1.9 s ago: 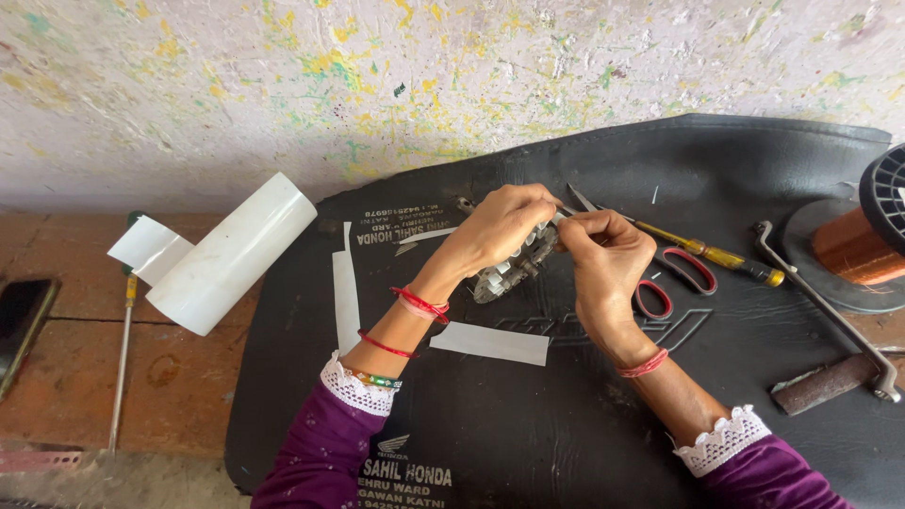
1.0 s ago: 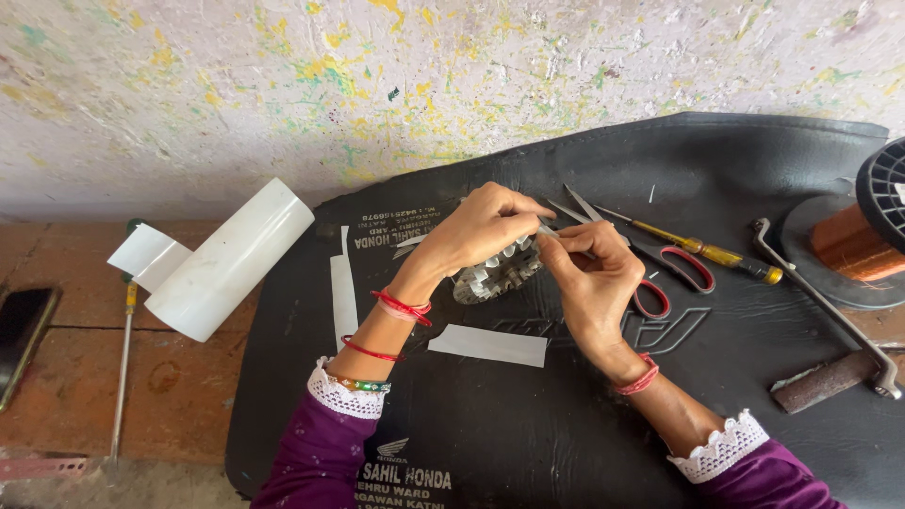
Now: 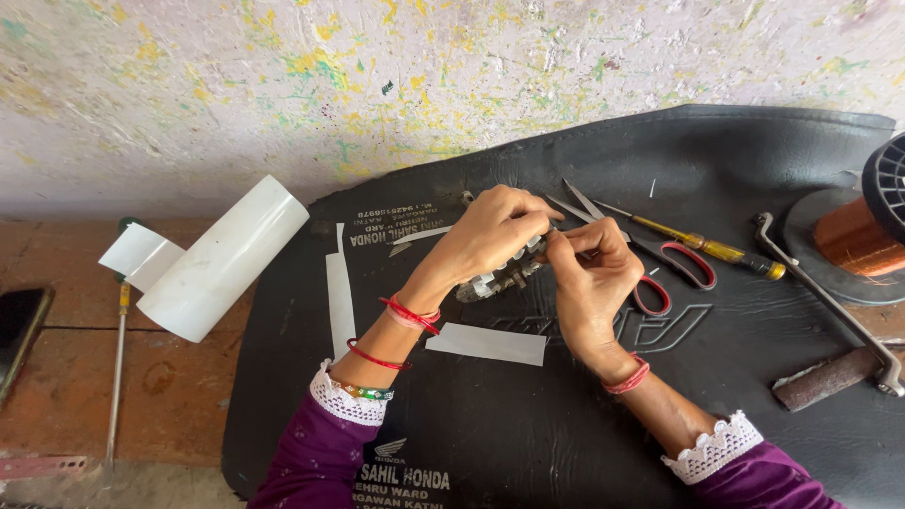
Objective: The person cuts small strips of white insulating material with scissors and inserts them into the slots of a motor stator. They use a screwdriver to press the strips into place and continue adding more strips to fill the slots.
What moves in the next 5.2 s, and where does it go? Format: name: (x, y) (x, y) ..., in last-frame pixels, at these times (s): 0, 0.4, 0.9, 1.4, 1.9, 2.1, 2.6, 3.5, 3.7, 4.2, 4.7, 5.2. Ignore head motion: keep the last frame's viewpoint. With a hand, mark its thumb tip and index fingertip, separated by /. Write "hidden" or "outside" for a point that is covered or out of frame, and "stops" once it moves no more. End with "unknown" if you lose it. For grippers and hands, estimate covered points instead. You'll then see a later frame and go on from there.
round slotted metal motor stator: (505, 270) (502, 270) (500, 268) (500, 267) (502, 263) (493, 246) (474, 236) stops
small white insulation piece: (550, 226) (545, 225) (542, 225) (543, 226) (542, 225) (553, 228) (546, 245) (579, 285) (576, 284) (561, 278) (540, 255) (539, 254)
scissors with red and black handles: (642, 247) (642, 247) (642, 247) (642, 247) (642, 247) (642, 247) (642, 247) (642, 247) (593, 268) (604, 287) (572, 272) (532, 291)
left hand: (540, 219)/(552, 219) (535, 218)/(549, 219) (533, 215)/(534, 229) (532, 216)/(543, 214) (530, 216)/(543, 214) (503, 188)/(519, 193) (547, 227)/(547, 220) (580, 285)/(585, 279) (570, 281)/(578, 278) (556, 275)/(562, 272) (530, 252)/(538, 248) (533, 252)/(542, 247)
right hand: (554, 233)/(565, 250) (549, 236)/(560, 251) (543, 236)/(550, 241) (539, 236)/(550, 234) (547, 235)/(556, 240) (558, 234)/(563, 234) (557, 259)/(560, 251) (642, 281)/(646, 252) (643, 297)/(654, 255) (640, 320)/(674, 302) (599, 323)/(601, 304) (556, 364)/(604, 320)

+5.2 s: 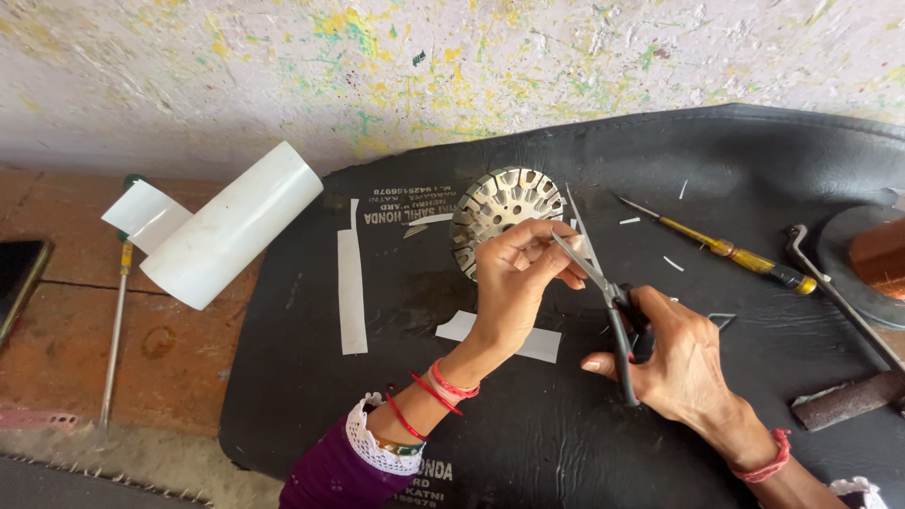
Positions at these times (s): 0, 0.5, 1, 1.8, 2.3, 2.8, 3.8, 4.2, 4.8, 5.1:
small white insulation piece: (577, 245) (587, 251) (589, 253) (588, 254) (584, 254) (583, 255) (593, 271) (615, 296) (579, 226) (557, 173)
scissors with red and black handles: (615, 298) (619, 296) (620, 293) (620, 300) (615, 303) (615, 303) (618, 301) (626, 295) (628, 249) (628, 249)
left hand: (571, 242)/(580, 237) (579, 251)/(588, 245) (585, 255)/(592, 250) (578, 253)/(590, 248) (576, 250)/(585, 248) (574, 251)/(584, 247) (587, 265)/(596, 262) (610, 291)/(617, 286) (573, 222)/(585, 194) (547, 168)/(555, 103)
right hand: (581, 362)/(634, 319) (584, 358)/(641, 328) (580, 355)/(642, 322) (581, 363)/(645, 337) (581, 366)/(643, 342) (584, 362)/(649, 350) (583, 355)/(647, 342) (587, 354)/(647, 328) (650, 237)/(668, 233) (570, 206)/(547, 155)

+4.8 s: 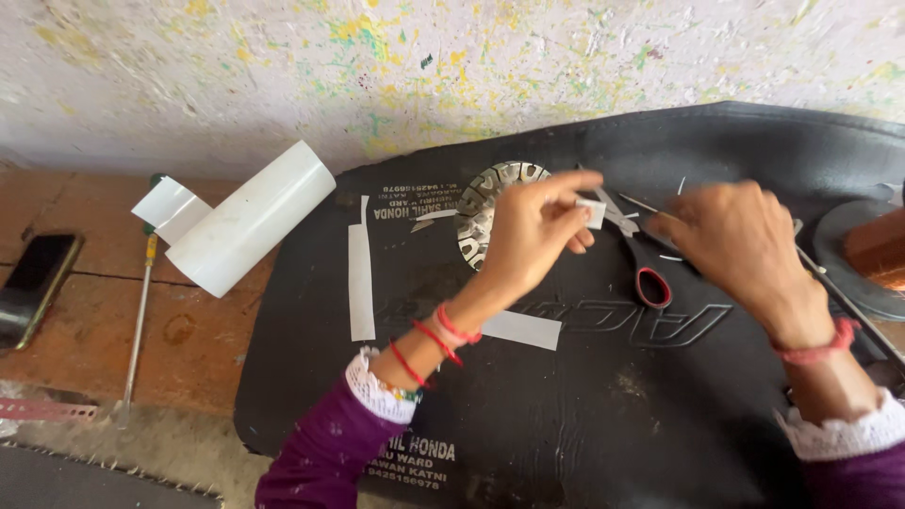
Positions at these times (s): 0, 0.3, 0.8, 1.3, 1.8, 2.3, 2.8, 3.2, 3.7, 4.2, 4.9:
round slotted metal motor stator: (488, 209) (488, 209) (488, 209) (488, 209) (488, 209) (488, 209) (488, 209) (488, 209) (488, 209) (488, 209) (535, 219)
small white insulation piece: (591, 213) (570, 163) (576, 141) (578, 136) (578, 141) (578, 146) (584, 147) (578, 146) (575, 153) (572, 159) (555, 169)
left hand: (585, 210)/(597, 183) (560, 160)/(569, 98) (550, 152)/(570, 124) (572, 149)/(574, 134) (572, 145)/(569, 135) (574, 151)/(569, 143) (579, 150)/(574, 141) (572, 149)/(570, 143) (571, 154)/(569, 151) (566, 158)/(566, 148) (549, 156)/(551, 150)
right hand: (661, 227)/(678, 224) (582, 194)/(561, 144) (573, 161)/(582, 129) (582, 151)/(585, 112) (584, 154)/(580, 130) (587, 148)/(582, 139) (591, 146)/(589, 137) (587, 155)/(583, 143) (586, 152)/(588, 151) (580, 163)/(582, 161) (565, 171)/(572, 179)

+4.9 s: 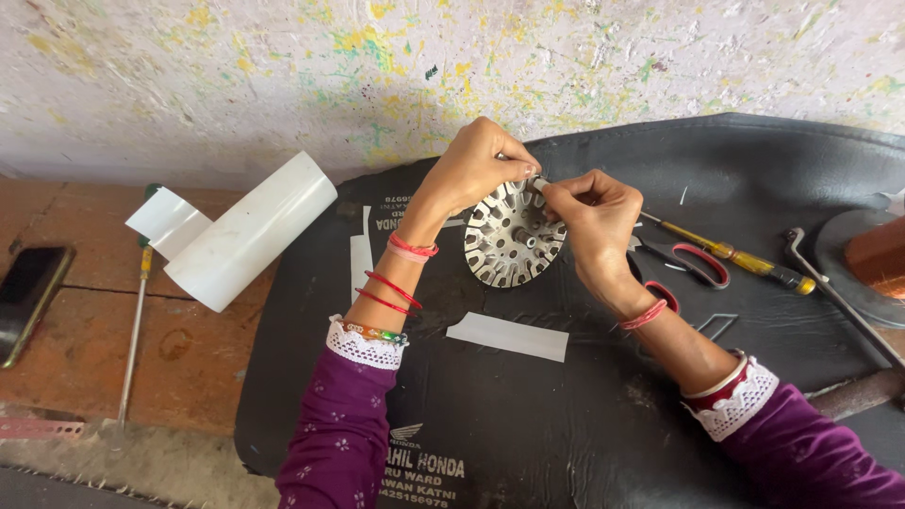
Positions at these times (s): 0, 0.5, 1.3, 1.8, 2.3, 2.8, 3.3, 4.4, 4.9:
right hand: (549, 186)/(555, 194) (549, 183)/(560, 194) (534, 185)/(541, 185) (541, 191)/(546, 183) (537, 194)/(539, 180) (539, 199)/(539, 182) (540, 189)/(546, 185) (551, 198)/(540, 184) (547, 192)/(539, 181)

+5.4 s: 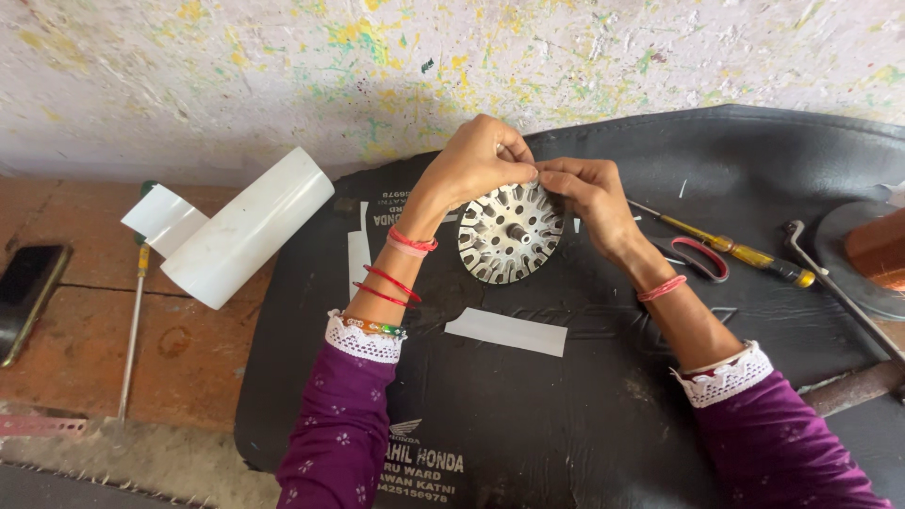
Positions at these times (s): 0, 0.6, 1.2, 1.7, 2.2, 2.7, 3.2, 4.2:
yellow-handled screwdriver with black band: (721, 245) (721, 245) (721, 245) (721, 245) (668, 222) (694, 169) (678, 150) (628, 234)
left hand: (532, 175)/(525, 170) (516, 190)/(511, 177) (517, 206)/(520, 189) (527, 201)/(534, 181) (528, 201)/(545, 174) (512, 132)/(528, 139) (544, 182)/(558, 175) (545, 184)/(554, 179)
right hand: (548, 177)/(530, 175) (537, 203)/(527, 177) (551, 208)/(541, 185) (614, 153)/(609, 136) (696, 239)/(681, 233) (704, 179)/(686, 177) (691, 137)/(699, 129) (581, 204)/(588, 202)

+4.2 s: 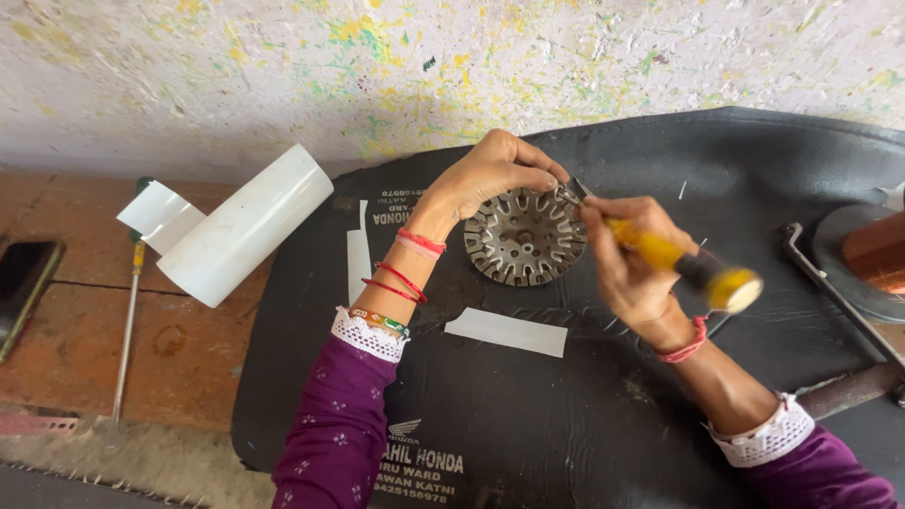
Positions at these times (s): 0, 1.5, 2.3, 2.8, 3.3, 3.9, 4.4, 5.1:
round slotted metal motor stator: (525, 235) (528, 240) (525, 241) (524, 237) (523, 238) (526, 238) (521, 243) (514, 263)
yellow-handled screwdriver with black band: (639, 240) (632, 281) (624, 283) (726, 156) (646, 222) (667, 223) stops
left hand: (553, 187)/(562, 182) (562, 195)/(562, 198) (553, 194)/(557, 197) (559, 172)/(553, 192) (557, 180)/(543, 198) (556, 211)/(560, 193) (535, 203)/(532, 182) (513, 269)/(494, 244)
right hand: (590, 208)/(597, 207) (592, 243)/(602, 237) (583, 237)/(592, 234) (688, 167)/(686, 184) (654, 218)/(679, 203) (579, 241)/(582, 219) (555, 279)/(552, 258) (550, 258)/(537, 218)

